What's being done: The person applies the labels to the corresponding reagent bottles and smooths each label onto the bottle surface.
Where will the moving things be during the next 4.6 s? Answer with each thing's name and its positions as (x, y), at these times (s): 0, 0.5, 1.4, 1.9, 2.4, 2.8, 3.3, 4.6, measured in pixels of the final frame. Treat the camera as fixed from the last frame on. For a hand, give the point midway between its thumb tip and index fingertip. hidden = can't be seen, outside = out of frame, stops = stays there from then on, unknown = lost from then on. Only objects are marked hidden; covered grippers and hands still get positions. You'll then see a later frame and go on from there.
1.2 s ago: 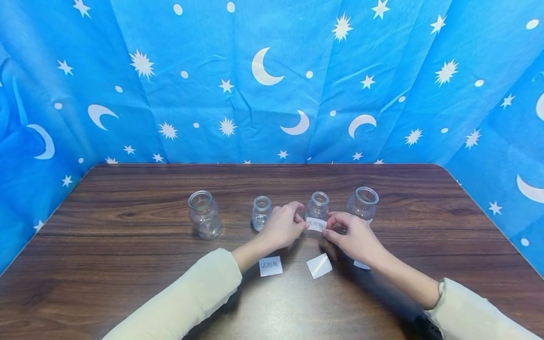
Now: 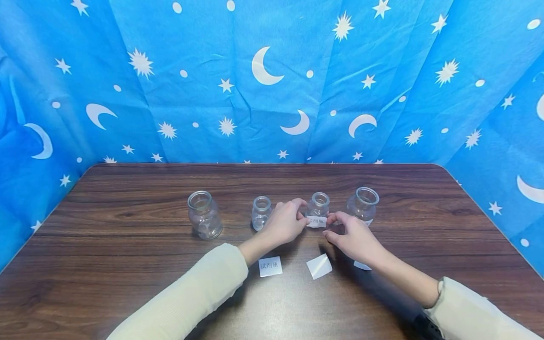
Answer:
right hand: (329, 229) (329, 226) (329, 215) stops

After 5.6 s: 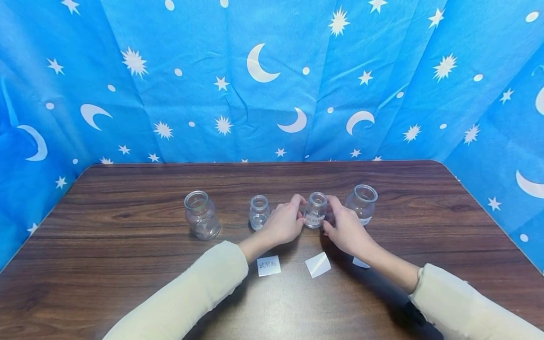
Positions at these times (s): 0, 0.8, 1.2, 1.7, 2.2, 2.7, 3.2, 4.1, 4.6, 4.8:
white handwritten label: (269, 265) (269, 265) (269, 265) (269, 265) (269, 266) (269, 262) (269, 268) (279, 266) stops
left hand: (309, 211) (306, 209) (295, 231) (263, 260) (264, 266) (268, 263) (265, 263) (271, 263) stops
right hand: (326, 211) (329, 209) (332, 218) (297, 256) (280, 263) (280, 263) (284, 265) (293, 260) stops

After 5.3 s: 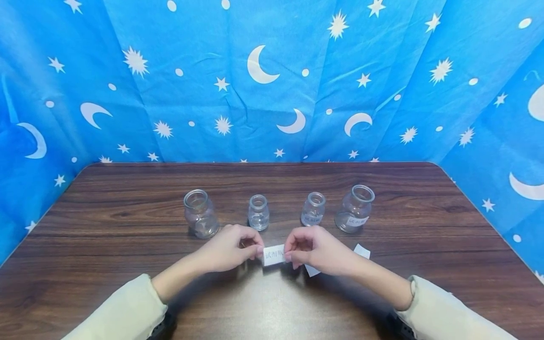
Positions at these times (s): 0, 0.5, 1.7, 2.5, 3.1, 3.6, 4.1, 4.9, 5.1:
white handwritten label: (275, 254) (273, 261) (286, 247) (272, 245) (264, 235) (261, 229) stops
blank label backing paper: hidden (270, 264) (265, 259) (262, 254) stops
left hand: (265, 252) (276, 257) (259, 246) (275, 248) (260, 238) (256, 231) stops
right hand: (289, 256) (280, 257) (305, 250) (279, 245) (281, 237) (276, 229) (274, 220) (274, 227) (273, 228)

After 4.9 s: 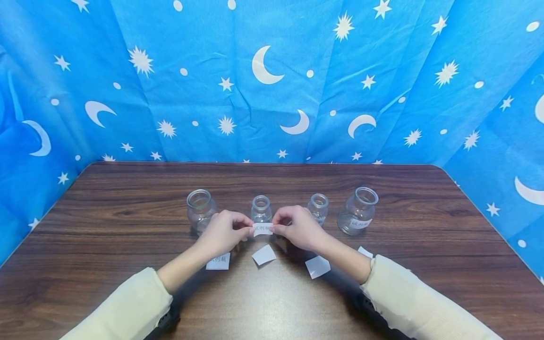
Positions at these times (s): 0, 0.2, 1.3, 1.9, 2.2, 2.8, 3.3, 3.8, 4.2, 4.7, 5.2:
left hand: (258, 231) (257, 230) (257, 217) stops
right hand: (276, 228) (275, 229) (275, 227) (276, 226) (276, 226) (275, 225) (275, 225) (276, 221) stops

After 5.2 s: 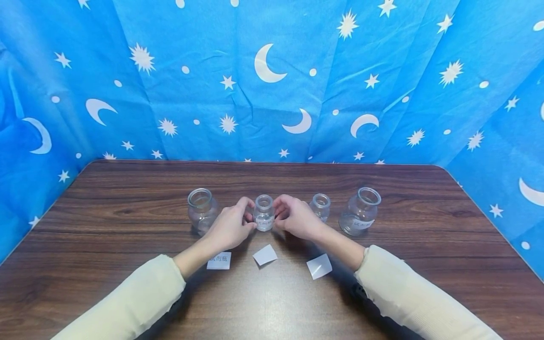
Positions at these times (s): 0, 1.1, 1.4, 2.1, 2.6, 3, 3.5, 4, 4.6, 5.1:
left hand: (259, 215) (260, 215) (261, 216) (245, 238) (222, 259) (220, 262) (220, 262) (222, 260) (221, 263) (220, 266)
right hand: (277, 217) (273, 218) (274, 218) (283, 225) (254, 255) (234, 259) (231, 262) (231, 263) stops

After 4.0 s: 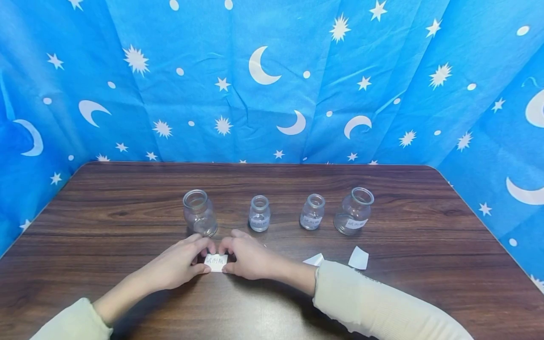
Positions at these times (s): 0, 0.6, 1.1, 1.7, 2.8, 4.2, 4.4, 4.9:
white handwritten label: (216, 263) (215, 264) (215, 267) (229, 257) (231, 251) (234, 261) (236, 258) (236, 253)
left hand: (217, 261) (217, 264) (216, 267) (221, 255) (221, 246) (232, 255) (235, 255) (237, 253)
right hand: (226, 264) (227, 265) (228, 268) (242, 253) (251, 249) (239, 258) (242, 255) (241, 254)

